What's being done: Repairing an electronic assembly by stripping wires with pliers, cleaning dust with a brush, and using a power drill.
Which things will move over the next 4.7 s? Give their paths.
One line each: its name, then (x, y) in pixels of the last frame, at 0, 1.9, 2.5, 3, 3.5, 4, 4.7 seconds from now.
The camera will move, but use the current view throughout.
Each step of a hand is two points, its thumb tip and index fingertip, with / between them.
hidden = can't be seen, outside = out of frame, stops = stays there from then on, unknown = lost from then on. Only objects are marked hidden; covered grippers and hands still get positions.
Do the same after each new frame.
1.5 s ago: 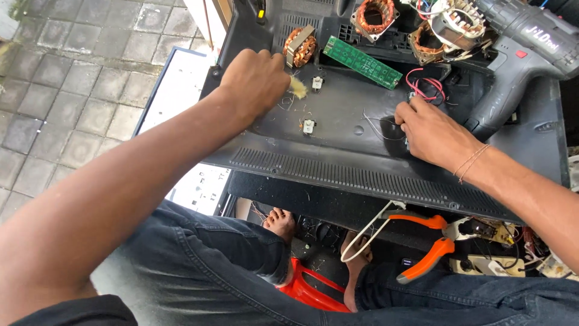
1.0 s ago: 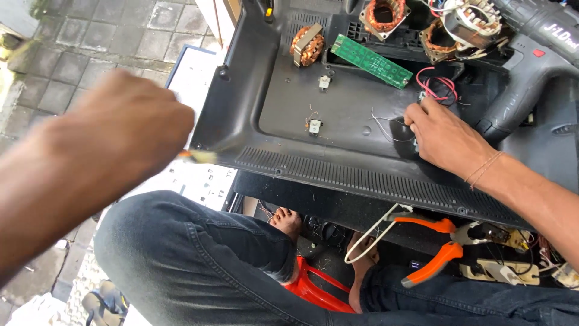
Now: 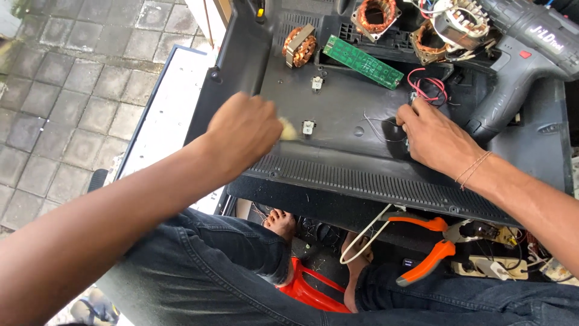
orange-handled paintbrush: (285, 129) (139, 129) (166, 40) (289, 126) (288, 128) (265, 92) (275, 106)
left hand: (265, 137)/(245, 145) (114, 117)/(122, 135) (142, 66)/(154, 45) (263, 133)/(262, 139) (271, 139)/(267, 141) (250, 103)/(245, 102) (253, 118)/(256, 106)
right hand: (413, 130)/(403, 125) (347, 154)/(338, 154) (259, 260)/(251, 244) (296, 154)/(298, 111) (346, 127)/(332, 122) (345, 130)/(331, 126) (326, 159)/(315, 152)

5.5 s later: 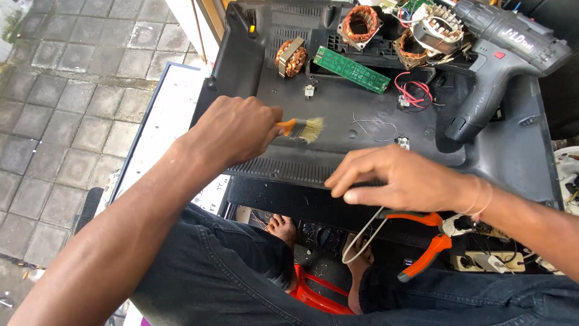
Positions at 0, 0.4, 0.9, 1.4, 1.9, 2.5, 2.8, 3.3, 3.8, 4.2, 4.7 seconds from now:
orange-handled paintbrush: (293, 128) (313, 133) (284, 176) (332, 138) (261, 175) (315, 158) (318, 148) (324, 130) (330, 112) (311, 103) (290, 93)
left hand: (278, 130)/(270, 128) (287, 127)/(291, 131) (268, 164)/(277, 170) (312, 141)/(310, 145) (210, 168)/(222, 183) (294, 155)/(291, 152) (224, 130)/(234, 145) (196, 114)/(218, 126) (315, 110)/(310, 109) (254, 89)/(264, 96) (268, 88)/(270, 87)
right hand: (344, 198)/(331, 197) (378, 150)/(370, 152) (364, 170)/(359, 172) (363, 170)/(359, 171) (363, 171)/(357, 171) (379, 161)/(362, 158) (376, 163)/(363, 162) stops

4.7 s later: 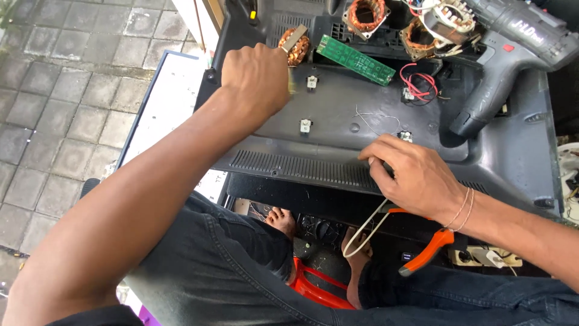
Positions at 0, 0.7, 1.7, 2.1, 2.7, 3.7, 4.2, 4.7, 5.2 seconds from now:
orange-handled paintbrush: (290, 83) (278, 76) (269, 100) (290, 88) (325, 69) (360, 65) (375, 63) (379, 72) (384, 81)
green circuit board strip with orange back: (356, 61) (356, 61) (356, 61) (356, 61) (356, 61) (356, 61) (378, 49) (409, 54) (409, 54)
thin silver solder wire: (376, 118) (376, 118) (376, 118) (376, 118) (376, 118) (376, 118) (380, 122) (386, 129) (385, 129)
left hand: (268, 78)/(270, 76) (262, 80)/(257, 77) (256, 84)/(256, 87) (274, 91)/(271, 100) (299, 72)/(287, 87) (290, 91)/(288, 102) (352, 71)/(349, 67) (339, 77)/(337, 96) (360, 69)/(351, 86)
right hand: (374, 160)/(363, 159) (374, 160)/(361, 159) (372, 162)/(361, 162) (370, 160)/(363, 164) (372, 163)/(360, 162) (375, 140)/(382, 113) (366, 141)/(381, 131) (381, 138)/(383, 130) (381, 145)/(378, 143)

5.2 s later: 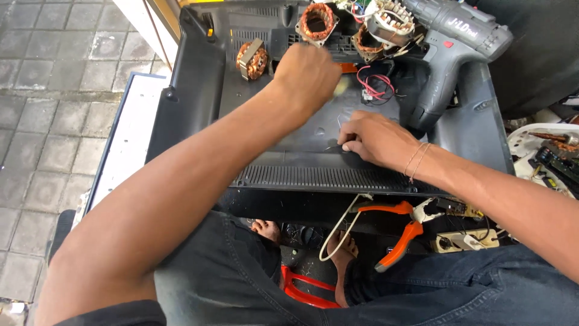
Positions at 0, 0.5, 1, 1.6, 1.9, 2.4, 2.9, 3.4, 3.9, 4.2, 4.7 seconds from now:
orange-handled paintbrush: (341, 86) hidden hidden (306, 102) (326, 110) (359, 123) (372, 138) (392, 108) (386, 107) (383, 106) hidden
thin silver solder wire: (342, 132) (351, 127) (362, 120) (360, 134) (359, 133) (392, 79) (412, 50) (425, 39) (416, 54) (411, 58) (411, 63)
left hand: (317, 76)/(311, 93) (327, 97)/(325, 105) (310, 103)/(304, 103) (279, 93)/(283, 103) (300, 114)/(297, 117) (340, 119)/(336, 125) (350, 137)/(353, 129) (364, 112)/(365, 109) (308, 125)/(304, 125) (355, 111)/(365, 103) (330, 123)/(321, 136)
right hand: (346, 147)/(343, 145) (345, 144)/(352, 145) (365, 121)/(364, 116) (372, 138)/(363, 136) (375, 139)/(366, 136) (390, 107)/(380, 98) (405, 79)/(397, 71) (449, 49)/(441, 39) (439, 60)/(431, 54) (435, 59)/(428, 57) (437, 68)/(425, 65)

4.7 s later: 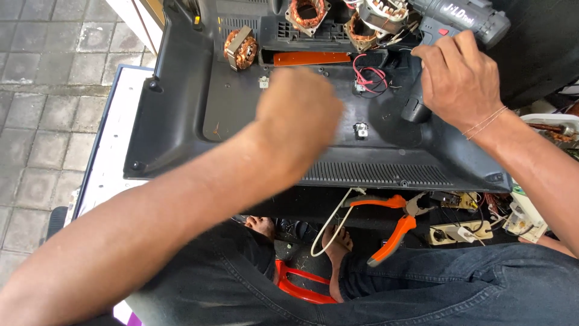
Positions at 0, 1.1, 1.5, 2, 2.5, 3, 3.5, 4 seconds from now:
orange-handled paintbrush: hidden (220, 154) (258, 158) (209, 143) (226, 107) (232, 131) (264, 103) (269, 97)
left hand: (320, 114)/(311, 129) (199, 135)/(200, 133) (244, 149)/(220, 154) (175, 118)/(162, 131) (184, 92)/(183, 109) (224, 126)/(195, 127) (239, 93)/(238, 103) (237, 92)/(230, 110)
right hand: (432, 56)/(419, 53) (430, 60)/(416, 60) (432, 59)/(415, 60) (432, 57)/(412, 57) (428, 62)/(411, 61) stops

